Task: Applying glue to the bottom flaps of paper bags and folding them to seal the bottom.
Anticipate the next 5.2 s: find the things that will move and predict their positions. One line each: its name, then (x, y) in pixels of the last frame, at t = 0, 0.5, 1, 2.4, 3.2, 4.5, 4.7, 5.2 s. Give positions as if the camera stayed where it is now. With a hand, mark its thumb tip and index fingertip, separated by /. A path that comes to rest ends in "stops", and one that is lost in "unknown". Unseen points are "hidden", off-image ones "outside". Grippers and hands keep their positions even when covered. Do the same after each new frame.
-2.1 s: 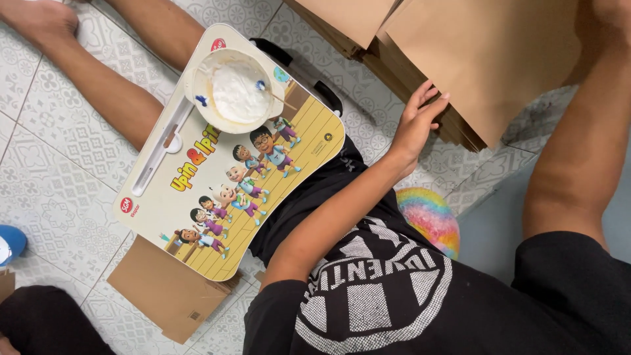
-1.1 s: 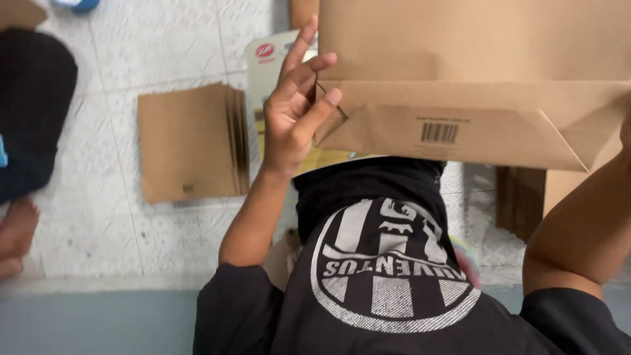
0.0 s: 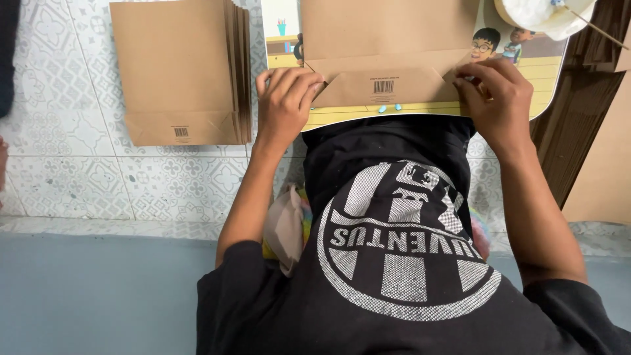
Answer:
brown paper bag: (388, 44) (386, 58) (385, 60) (377, 51) stops
thin glue brush with blue tip: (590, 24) (590, 24) (590, 24) (584, 22) (588, 13) (462, 55) (455, 45) (469, 63)
left hand: (317, 84)/(318, 81) (327, 108)/(317, 99) (328, 108)/(324, 77) (340, 91)/(323, 50) (336, 89)/(320, 50) stops
right hand: (457, 81)/(461, 68) (448, 96)/(451, 88) (444, 99)/(441, 79) (585, 20)/(590, 15) (598, 16)/(586, 16) (469, 67)/(467, 64) (460, 55)/(457, 51) (476, 78)/(475, 74)

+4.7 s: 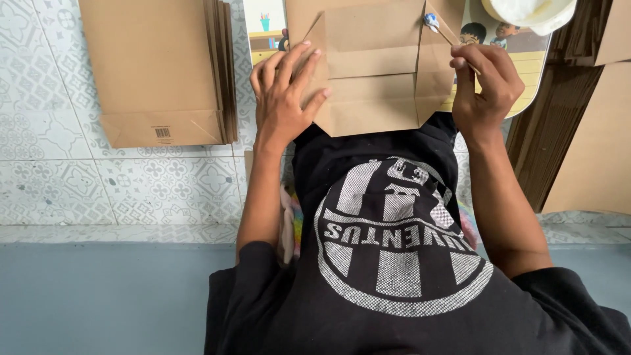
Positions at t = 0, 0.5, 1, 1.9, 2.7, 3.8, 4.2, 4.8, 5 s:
brown paper bag: (373, 51) (372, 51) (372, 49) (373, 48) (373, 48) (382, 53) (388, 56) stops
thin glue brush with blue tip: (454, 45) (467, 62) (452, 38) (454, 33) (457, 37) (573, 5) (567, 7) (610, 2) (616, 6)
left hand: (332, 89)/(318, 52) (332, 88)/(318, 50) (332, 89)/(318, 50) (332, 89)/(319, 49) (333, 89)/(319, 50) (323, 79)/(323, 41) (326, 79)/(328, 37) (321, 87)/(330, 39) (322, 90)/(330, 39)
right hand: (458, 55)/(455, 51) (474, 77)/(473, 74) (455, 46)/(452, 44) (460, 40)/(455, 40) (468, 47)/(462, 48) (587, 7)/(577, 6) (590, 8)/(579, 10) outside/(618, 11) outside

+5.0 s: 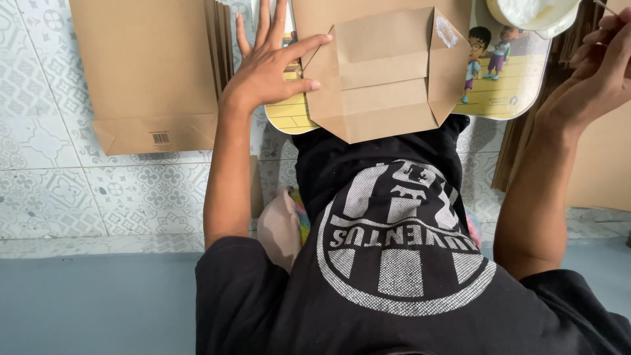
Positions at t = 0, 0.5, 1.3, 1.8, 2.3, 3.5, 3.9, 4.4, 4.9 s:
brown paper bag: (383, 57) (387, 60) (393, 58) (396, 57) (398, 54) (372, 63) (375, 62) (371, 49) (375, 46)
thin glue brush with blue tip: (603, 6) (356, 83) (359, 64) (366, 47) (355, 69) (524, 58) (580, 50) hidden hidden
left hand: (316, 89)/(324, 38) (320, 97)/(329, 36) (323, 99)/(329, 32) (323, 97)/(332, 31) (328, 99)/(331, 28) (357, 108)/(397, 101) (356, 120)/(373, 113) (368, 123)/(385, 104) (373, 125)/(363, 114)
right hand: outside/(619, 16) (371, 95)/(364, 89) (371, 76)/(360, 73) (382, 59)/(373, 56) (370, 81)/(360, 77) (542, 67)/(532, 66) (590, 60)/(575, 52) (564, 9)/(556, 29) (524, 38)/(570, 11)

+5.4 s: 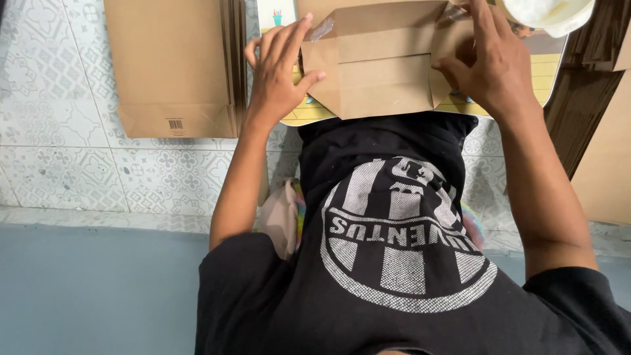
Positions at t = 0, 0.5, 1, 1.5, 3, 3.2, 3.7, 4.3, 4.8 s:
brown paper bag: (385, 47) (386, 45) (382, 40) (385, 48) (388, 56) (389, 55) (393, 52) (389, 40) (356, 22)
left hand: (326, 75)/(309, 21) (346, 84)/(343, 54) (385, 81)/(361, 71) (380, 74)/(378, 43) (367, 17)/(348, 49) (323, 9)/(315, 33) (341, 53)/(351, 51) (362, 92)/(367, 68) (381, 96)/(367, 58)
right hand: (441, 65)/outside (446, 59)/(445, 31) outside/(394, 21) (418, 1)/(423, 26) outside/(418, 31) (411, 3)/(414, 32) (406, 11)/(411, 51) outside outside/(611, 15)

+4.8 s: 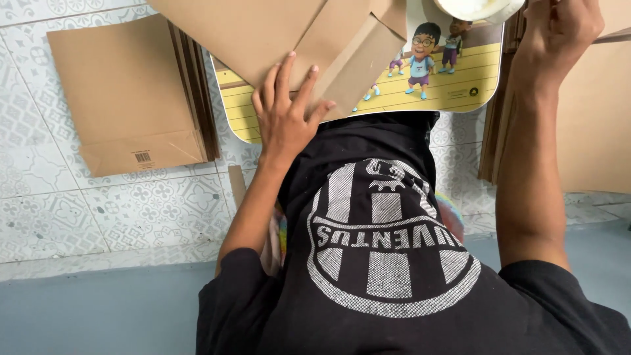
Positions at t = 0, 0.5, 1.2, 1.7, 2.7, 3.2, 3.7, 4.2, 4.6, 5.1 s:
brown paper bag: (301, 35) (289, 38) (311, 53) (319, 57) stops
thin glue brush with blue tip: hidden hidden (388, 101) (406, 83) (390, 104) (370, 132) (391, 105) (423, 70) (422, 67) (387, 113)
left hand: (336, 102)/(317, 67) (345, 106)/(318, 63) (348, 108)/(320, 59) (343, 111)/(320, 61) (338, 113)/(320, 62) stops
right hand: outside/(532, 4) outside (411, 106)/(404, 104) (418, 101)/(410, 100) (408, 122)/(398, 121) (395, 139)/(386, 139) (410, 122)/(403, 119) (433, 90)/(424, 89) (432, 90)/(424, 90) (413, 122)/(404, 123)

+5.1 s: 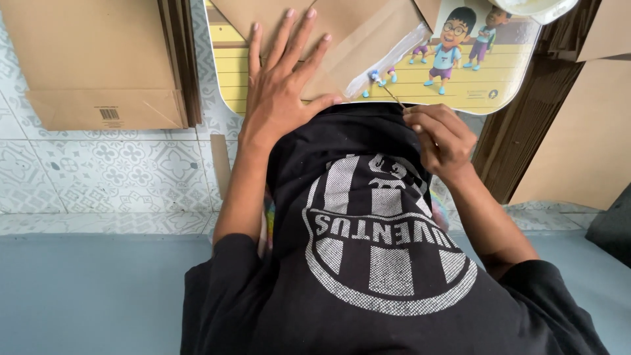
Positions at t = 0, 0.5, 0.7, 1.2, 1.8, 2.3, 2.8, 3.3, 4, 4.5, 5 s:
brown paper bag: (331, 28) (330, 28) (329, 27) (327, 27) (331, 27) (312, 33) stops
thin glue brush with blue tip: (398, 102) (430, 72) (432, 68) (444, 55) (397, 104) (457, 59) (447, 44) (444, 66) (442, 55) (440, 47) (434, 54)
left hand: (345, 99)/(333, 36) (345, 101)/(332, 38) (344, 100)/(331, 37) (344, 101)/(330, 38) (342, 105)/(331, 42) (363, 60)/(378, 25) (374, 54)/(393, 16) (369, 53)/(391, 16) (370, 57)/(391, 17) stops
right hand: (424, 115)/(415, 114) (447, 94)/(439, 90) (454, 93)/(445, 89) (455, 78)/(445, 75) (420, 118)/(413, 115) (489, 71)/(473, 68) (479, 43)/(468, 44) (459, 63)/(454, 71) (465, 59)/(460, 60) (466, 56)/(459, 55) (456, 62)/(448, 61)

